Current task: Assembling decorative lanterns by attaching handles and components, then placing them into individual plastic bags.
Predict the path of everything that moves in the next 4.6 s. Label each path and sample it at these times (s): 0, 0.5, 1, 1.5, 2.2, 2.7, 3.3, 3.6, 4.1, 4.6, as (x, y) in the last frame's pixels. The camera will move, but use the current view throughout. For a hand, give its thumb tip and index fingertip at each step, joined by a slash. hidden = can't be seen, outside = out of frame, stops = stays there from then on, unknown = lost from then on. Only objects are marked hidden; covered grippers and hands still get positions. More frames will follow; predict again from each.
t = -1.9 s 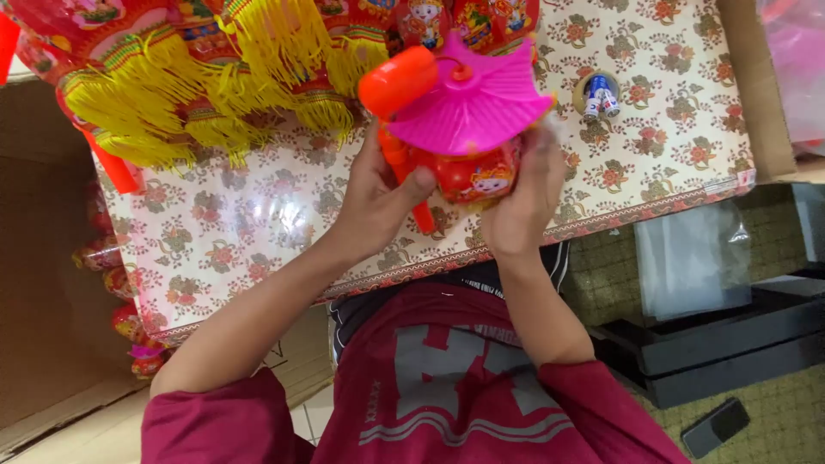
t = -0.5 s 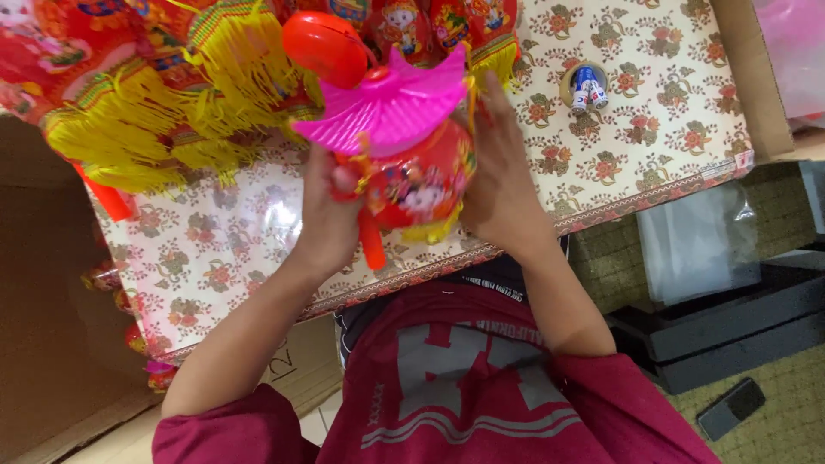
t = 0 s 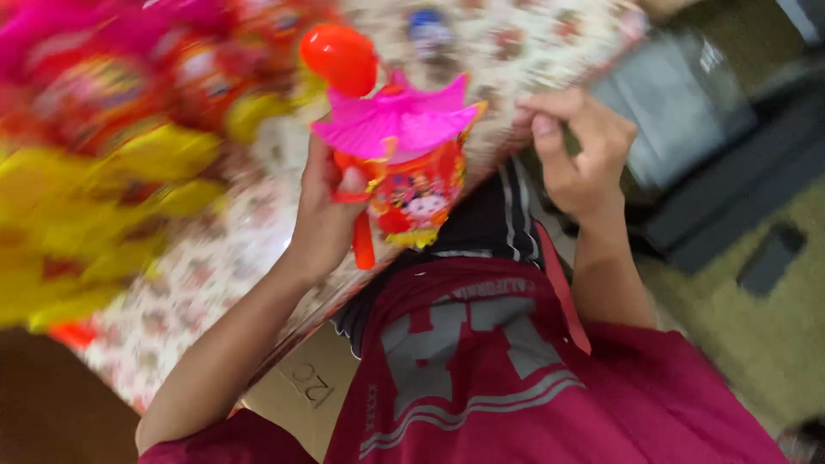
red lantern with pink roof and orange handle: (406, 165) (682, 84) (695, 94) (693, 95) (710, 5) outside outside outside (815, 148) (738, 144)
clear plastic bag: (664, 110) (664, 110) (664, 110) (666, 133) outside (788, 212) outside (805, 214) outside (824, 191)
left hand: (354, 170)/(358, 111) (669, 75)/(666, 32) (670, 94)/(678, 53) (677, 95)/(671, 69) outside (785, 103)/(818, 78) outside (804, 145)/(799, 121) (763, 189)/(822, 89) (700, 176)/(764, 111)

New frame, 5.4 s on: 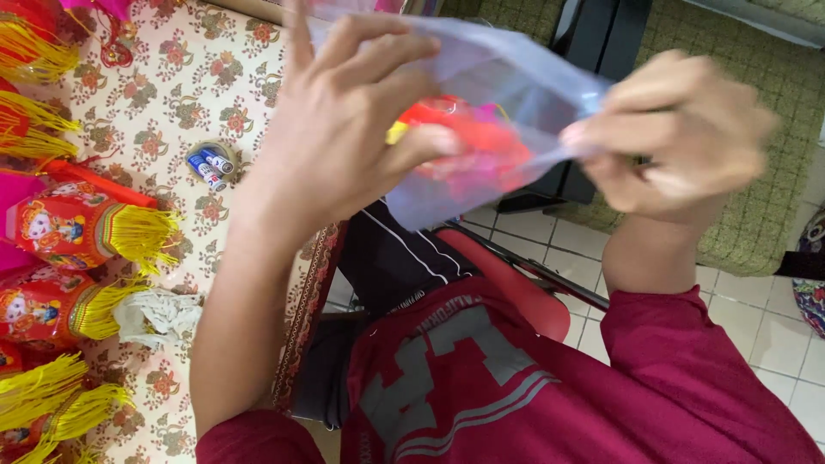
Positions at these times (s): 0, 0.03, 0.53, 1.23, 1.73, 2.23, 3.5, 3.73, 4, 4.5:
red lantern with pink roof and orange handle: (464, 144) (464, 148) (406, 188) (472, 111) (481, 118) (467, 114) outside outside outside outside
clear plastic bag: (477, 122) (484, 122) (415, 128) (475, 86) (492, 83) (495, 79) outside outside outside outside
left hand: (470, 165)/(447, 86) (460, 178)/(437, 103) (330, 31)/(301, 33) (405, 71)/(394, 59) (350, 35)/(349, 54) (325, 49)/outside unknown
right hand: (571, 147)/(562, 138) (583, 141)/(578, 124) (514, 144)/(526, 29) (621, 27)/outside (713, 26)/(679, 37) (663, 87)/(709, 15) unknown

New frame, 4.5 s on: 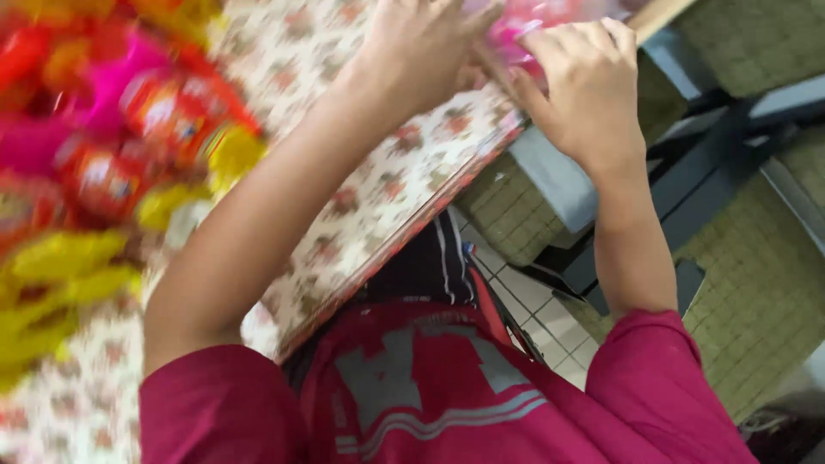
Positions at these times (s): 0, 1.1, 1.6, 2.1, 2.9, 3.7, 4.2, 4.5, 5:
clear plastic bag: (548, 19) (530, 25) stops
red lantern with pink roof and yellow fringe: (170, 113) (244, 83) (358, 155) (251, 111) (179, 162) (151, 189) stops
orange tube handle: (232, 103) hidden hidden (197, 197) (174, 252) (207, 265) (207, 256) (204, 262) (198, 262)
right hand: (505, 77)/(525, 51) (262, 102)/(233, 24) (371, 99)/(327, 44) (304, 95)/(279, 31) (158, 255)/(162, 206) (178, 312)/(177, 248) (181, 302)/(183, 241) (176, 305)/(170, 249) (164, 311)/(163, 254)

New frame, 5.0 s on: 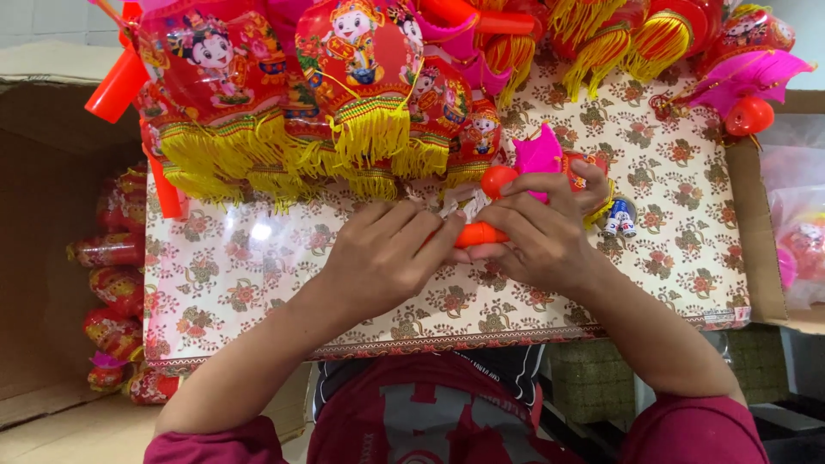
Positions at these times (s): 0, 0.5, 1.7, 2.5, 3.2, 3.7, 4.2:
orange tube handle: (454, 236) (453, 242) (445, 239) (440, 236) (417, 214) (443, 246) (466, 268)
blue and white battery: (625, 219) (625, 219) (625, 219) (625, 219) (625, 221) (626, 222) (665, 209)
left hand: (470, 251)/(460, 224) (472, 258)/(469, 222) (476, 263)/(464, 215) (446, 225)/(445, 230) (415, 199)/(446, 195) (464, 254)/(461, 252) (487, 279)/(507, 249)
right hand: (462, 263)/(474, 218) (462, 273)/(476, 225) (458, 249)/(467, 218) (466, 231)/(468, 223) (501, 218)/(508, 167) (585, 235)/(607, 191) (667, 211)/(676, 198)

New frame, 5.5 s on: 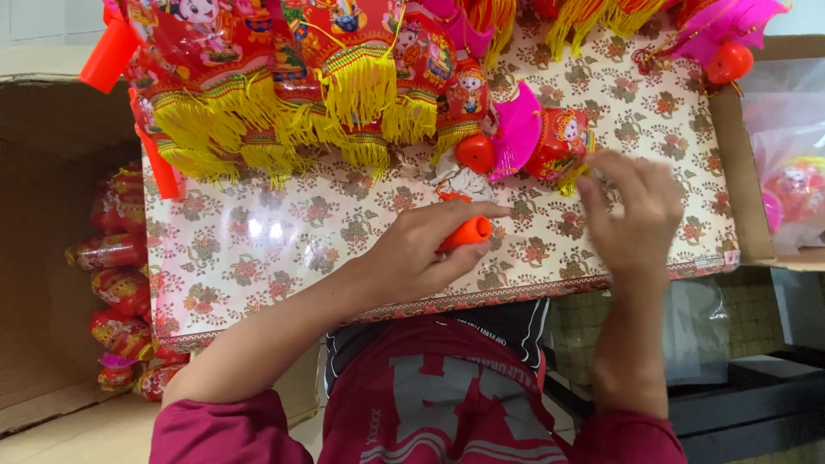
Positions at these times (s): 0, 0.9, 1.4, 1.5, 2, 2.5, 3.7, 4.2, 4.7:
orange tube handle: (464, 233) (473, 232) (474, 231) (467, 228) (446, 224) (420, 210) (380, 170) (411, 184) (418, 178)
blue and white battery: hidden (611, 160) (519, 233) (508, 234) (489, 229) (417, 208) hidden hidden hidden
left hand: (482, 243)/(500, 211) (490, 247)/(508, 215) (486, 244)/(506, 205) (487, 239)/(506, 200) (472, 241)/(480, 194) (450, 220)/(451, 179) (400, 160)/(419, 159) (421, 185)/(425, 175) (429, 187)/(432, 165)
right hand: (576, 185)/(585, 165) (607, 161)/(618, 151) (518, 248)/(540, 244) (500, 246)/(517, 244) (495, 248)/(512, 240) (428, 229)/(438, 202) (449, 215)/(442, 208) (461, 198)/(446, 188) (445, 184)/(442, 172)

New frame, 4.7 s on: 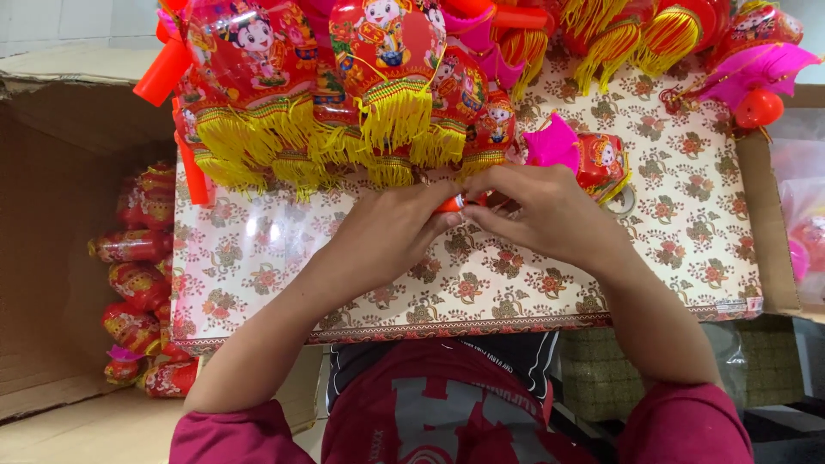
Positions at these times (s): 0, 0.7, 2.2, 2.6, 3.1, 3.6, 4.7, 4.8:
orange tube handle: (445, 205) (443, 215) (439, 211) (452, 198) (433, 220) (447, 205) (450, 216) (434, 227)
left hand: (455, 215)/(459, 192) (444, 227)/(457, 202) (458, 209)/(462, 211) (465, 208)/(466, 180) (436, 193)/(449, 231) (458, 203)/(469, 191) (454, 208)/(463, 217) (450, 201)/(463, 225)

